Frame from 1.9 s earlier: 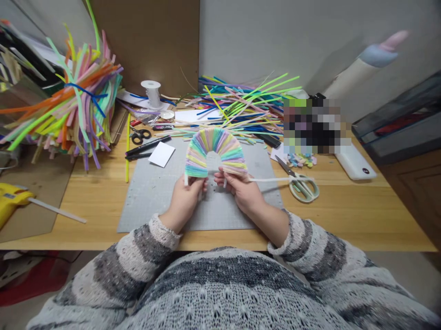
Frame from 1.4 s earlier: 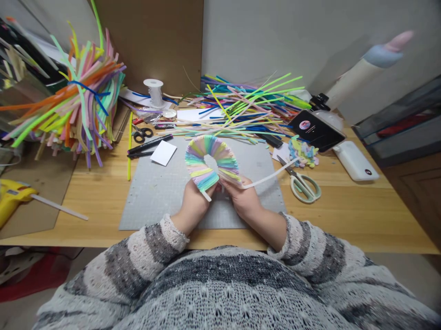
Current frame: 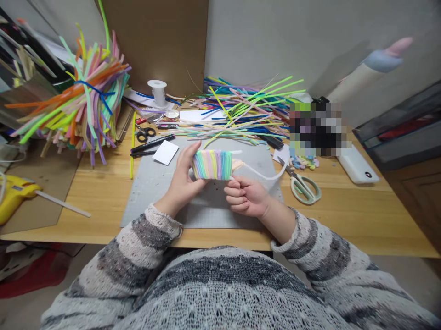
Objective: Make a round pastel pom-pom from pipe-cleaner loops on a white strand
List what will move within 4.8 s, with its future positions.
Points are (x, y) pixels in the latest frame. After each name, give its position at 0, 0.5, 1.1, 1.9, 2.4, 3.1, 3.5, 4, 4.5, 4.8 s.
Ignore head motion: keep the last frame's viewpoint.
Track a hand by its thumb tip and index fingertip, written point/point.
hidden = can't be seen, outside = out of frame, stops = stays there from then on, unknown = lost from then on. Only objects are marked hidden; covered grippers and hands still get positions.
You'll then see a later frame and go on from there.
pastel pipe-cleaner pom-pom on white strand: (214, 165) (207, 180) (213, 181) (216, 185) (214, 183) (204, 175) (211, 167) (212, 167) (217, 160) (217, 157)
left hand: (211, 177)/(199, 143) (206, 172)/(206, 164) (224, 188)/(226, 181) (220, 187)/(223, 185) (218, 183)/(218, 182) (213, 177)/(213, 175) (213, 173)/(212, 175) (212, 175)/(213, 174) (208, 174)/(212, 172) (211, 170)/(212, 174)
right hand: (227, 177)/(237, 186) (220, 182)/(224, 193) (221, 181)/(226, 190) (221, 182)/(228, 195) (229, 179)/(239, 191) (243, 173)/(252, 185) (227, 188)/(236, 203) (217, 202)/(223, 215) (218, 198)/(224, 210) (221, 194)/(228, 209)

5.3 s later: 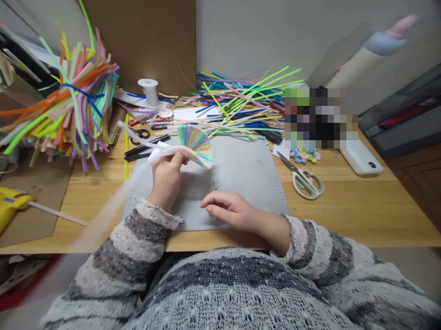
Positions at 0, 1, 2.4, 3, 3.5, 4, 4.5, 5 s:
pastel pipe-cleaner pom-pom on white strand: (195, 145) (231, 204) (224, 173) (224, 174) (205, 166) (222, 176) (223, 206) (219, 205)
left hand: (187, 152)/(188, 159) (213, 202)/(218, 196) (214, 199)/(222, 193) (212, 183)/(212, 180) (199, 162)/(198, 161) (217, 177)/(215, 179) (216, 192)/(217, 191) (212, 192)/(211, 195)
right hand: (208, 208)/(203, 207) (229, 195)/(223, 185) (224, 189)/(220, 192) (229, 174)/(216, 181) (229, 180)/(232, 161) (214, 189)/(219, 163) (226, 178)/(219, 183) (230, 172)/(220, 180)

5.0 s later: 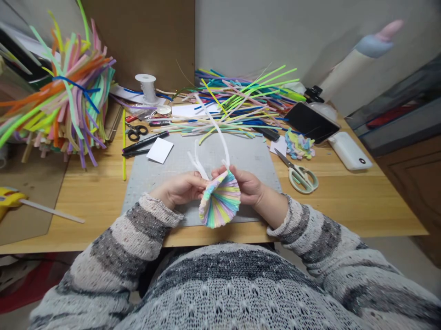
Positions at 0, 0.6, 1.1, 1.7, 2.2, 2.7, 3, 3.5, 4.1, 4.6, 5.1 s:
pastel pipe-cleaner pom-pom on white strand: (220, 199) (211, 187) (208, 162) (212, 154) (215, 158) (218, 167) (215, 178) (220, 185) (216, 177) (213, 170) (212, 182)
left hand: (213, 186)/(211, 190) (206, 174)/(202, 175) (199, 166)/(198, 168) (204, 171)/(201, 171) (206, 170)/(202, 171) (207, 172)/(206, 175) (207, 170)/(204, 173) (210, 171)/(206, 171) unknown
right hand: (230, 166)/(221, 174) (227, 171)/(226, 171) (225, 176)/(220, 177) (231, 174)/(226, 174) (229, 171)/(228, 170) (230, 164)/(231, 162) (229, 164)/(229, 164) (229, 159)/(222, 157) (230, 161)/(228, 166) (230, 169)/(209, 166) (215, 178)/(210, 163)

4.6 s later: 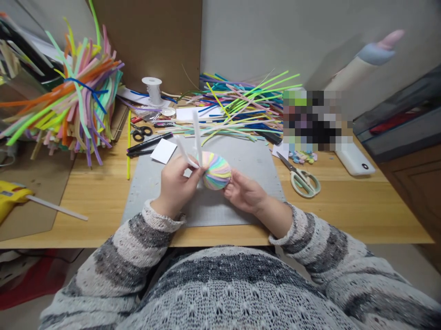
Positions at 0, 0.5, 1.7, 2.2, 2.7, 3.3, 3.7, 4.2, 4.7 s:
pastel pipe-cleaner pom-pom on white strand: (216, 171) (214, 183) (207, 181) (210, 187) (210, 191) (214, 186) (214, 187) (216, 188) (212, 184)
left hand: (205, 167)/(200, 170) (212, 172)/(203, 176) (216, 169)/(215, 163) (217, 184)/(219, 179) (219, 184)/(218, 184) (217, 186)/(218, 187) (218, 187)/(218, 189) (218, 187)/(219, 190) (221, 188)/(222, 181)
right hand: (232, 170)/(212, 167) (217, 179)/(212, 164) (214, 173)/(218, 179) (219, 179)/(222, 181) (228, 186)/(225, 184) (229, 189)/(221, 180) (236, 177)/(224, 182) (220, 183)/(223, 193) (220, 178)/(227, 188)

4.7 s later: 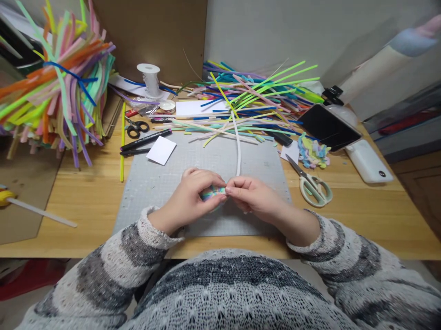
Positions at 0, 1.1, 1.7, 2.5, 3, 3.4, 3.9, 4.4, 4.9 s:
pastel pipe-cleaner pom-pom on white strand: (215, 192) (220, 193) (218, 188) (213, 172) (213, 177) (217, 177) (215, 176) stops
left hand: (225, 197)/(227, 189) (224, 198)/(225, 197) (227, 197)/(229, 183) (220, 183)/(223, 170) (221, 189)/(222, 181) (221, 190)/(225, 179) (223, 195)/(223, 176) (228, 194)/(230, 175) (222, 182)/(225, 174)
right hand: (225, 188)/(232, 198) (230, 196)/(243, 210) (230, 190)/(241, 205) (231, 185)/(229, 195) (229, 190)/(236, 202) (227, 191)/(238, 203) (226, 191)/(233, 202) (235, 174)/(238, 186) (229, 176)/(233, 188)

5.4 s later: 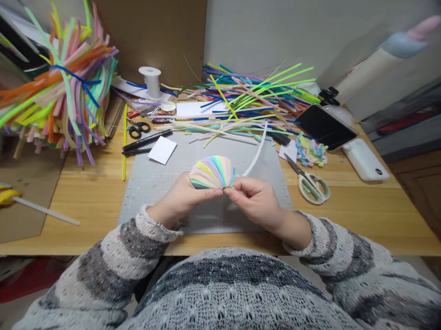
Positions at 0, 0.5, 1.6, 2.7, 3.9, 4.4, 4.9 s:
pastel pipe-cleaner pom-pom on white strand: (213, 173) (215, 179) (216, 170) (214, 165) (210, 187) (215, 169) (199, 163)
left hand: (222, 195)/(223, 180) (223, 202)/(224, 189) (224, 187)/(227, 175) (223, 188)/(220, 163) (220, 189)/(217, 187) (217, 186)/(220, 187) (189, 154)/(187, 156)
right hand: (225, 190)/(237, 202) (225, 199)/(235, 211) (228, 184)/(232, 193) (220, 179)/(225, 187) (225, 186)/(229, 192) (220, 189)/(225, 197) (232, 193)/(228, 172)

